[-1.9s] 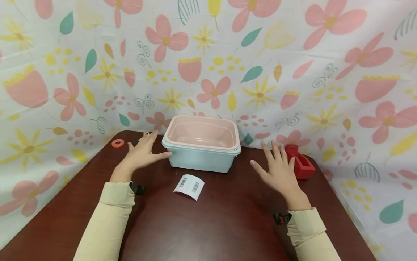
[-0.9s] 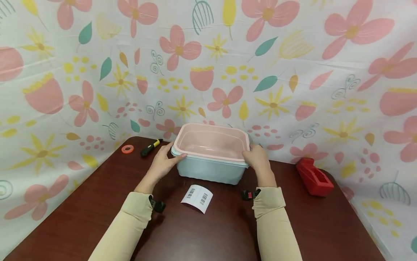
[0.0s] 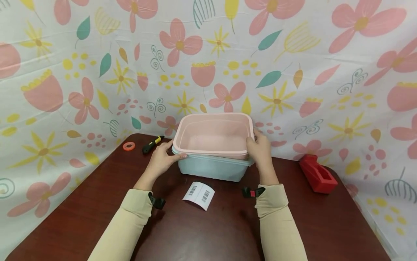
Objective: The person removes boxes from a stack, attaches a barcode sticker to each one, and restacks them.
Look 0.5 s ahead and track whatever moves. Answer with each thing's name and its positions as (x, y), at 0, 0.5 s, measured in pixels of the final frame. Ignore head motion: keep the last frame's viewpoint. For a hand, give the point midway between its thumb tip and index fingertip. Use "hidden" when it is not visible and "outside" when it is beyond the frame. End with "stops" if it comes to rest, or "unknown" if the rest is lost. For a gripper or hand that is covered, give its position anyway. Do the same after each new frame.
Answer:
pink plastic box: (214, 136) (230, 117)
right hand: (256, 132) (285, 123)

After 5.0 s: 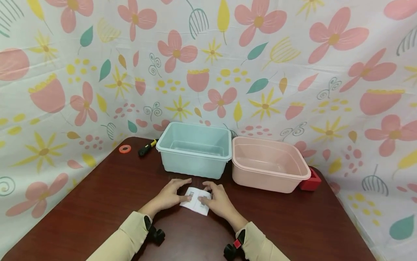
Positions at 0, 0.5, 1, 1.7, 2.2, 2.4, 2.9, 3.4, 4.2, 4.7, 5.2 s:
white sticker backing sheet: (196, 200) (195, 199) (198, 205) (201, 209) (203, 210) (203, 211) (202, 211) (203, 212) (204, 212) (203, 205) (209, 202)
white barcode sticker: (190, 197) (188, 198) (190, 205) (194, 209) (197, 211) (198, 212) (197, 212) (195, 213) (196, 213) (195, 203) (200, 201)
white barcode sticker: (203, 203) (202, 202) (205, 205) (207, 207) (206, 208) (207, 209) (207, 209) (209, 208) (209, 209) (208, 205) (215, 205)
left hand: (198, 188) (198, 188) (203, 194) (204, 196) (205, 199) (205, 200) (205, 199) (205, 197) (202, 199) (199, 192) (198, 191)
right hand: (207, 190) (205, 192) (204, 195) (205, 196) (205, 197) (205, 197) (205, 197) (204, 195) (205, 198) (208, 195) (218, 194)

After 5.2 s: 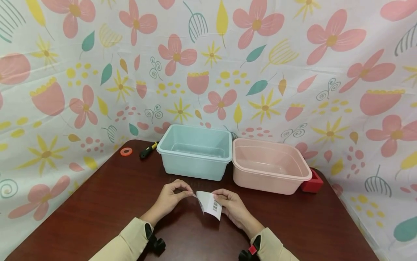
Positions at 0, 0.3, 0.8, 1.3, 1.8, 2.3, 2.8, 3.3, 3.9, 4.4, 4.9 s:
white sticker backing sheet: (209, 204) (217, 205) (231, 210) (240, 216) stops
white barcode sticker: (200, 203) (197, 197) (197, 192) (193, 185) (192, 183) (190, 184) (189, 176) (190, 171) (192, 168) stops
white barcode sticker: (216, 207) (225, 207) (239, 212) (246, 219) stops
left hand: (198, 193) (198, 191) (195, 187) (191, 181) (189, 180) (188, 180) (187, 172) (187, 167) (190, 165) stops
right hand: (219, 196) (229, 196) (242, 198) (251, 194) (214, 193) (206, 185) (205, 177) (206, 171) (208, 169) stops

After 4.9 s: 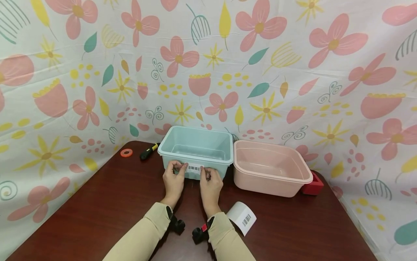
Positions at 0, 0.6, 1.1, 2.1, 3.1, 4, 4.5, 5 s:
white sticker backing sheet: (242, 217) (242, 217) (242, 217) (242, 217) (246, 220) (239, 207) (241, 214) (243, 216)
white barcode sticker: (246, 220) (246, 220) (246, 220) (246, 220) (250, 222) (247, 207) (247, 213) (249, 215)
left hand: (191, 165) (190, 166) (191, 175) (207, 187) (251, 210) (244, 201) (248, 207) (250, 210)
right hand: (209, 170) (209, 172) (209, 178) (205, 193) (260, 204) (257, 202) (252, 206) (254, 207)

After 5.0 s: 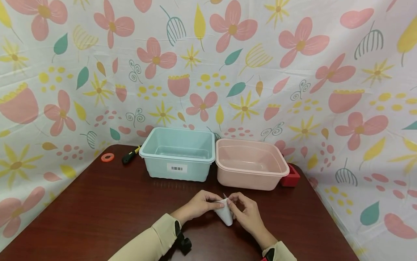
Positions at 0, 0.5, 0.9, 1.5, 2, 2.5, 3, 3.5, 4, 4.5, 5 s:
white sticker backing sheet: (224, 211) (223, 208) (224, 204) (224, 201) (225, 198) (224, 205) (227, 232) (232, 231) stops
white barcode sticker: (230, 210) (230, 203) (234, 198) (238, 195) (244, 193) (256, 190) (255, 191) (247, 196) (241, 200) (241, 201) (246, 192)
left hand: (232, 205) (231, 203) (230, 201) (229, 199) (227, 198) (228, 201) (233, 217) (235, 212) (234, 195) (239, 197) (243, 190)
right hand: (235, 201) (239, 199) (246, 196) (252, 194) (260, 191) (275, 190) (273, 189) (264, 193) (259, 199) (260, 200) (262, 192)

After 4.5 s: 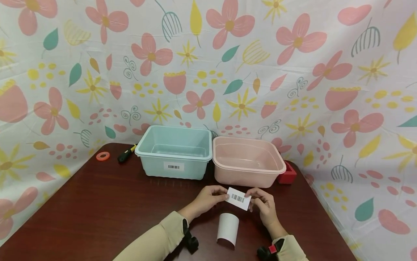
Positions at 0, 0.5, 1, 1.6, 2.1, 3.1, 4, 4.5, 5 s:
white barcode sticker: (238, 199) (243, 189) (246, 185) (247, 182) (247, 181) (242, 180) (247, 179) stops
left hand: (236, 195) (241, 188) (243, 186) (244, 183) (244, 182) (245, 182) (248, 186) (249, 184) (248, 181)
right hand: (257, 198) (259, 190) (262, 186) (263, 182) (263, 181) (250, 183) (262, 189) stops

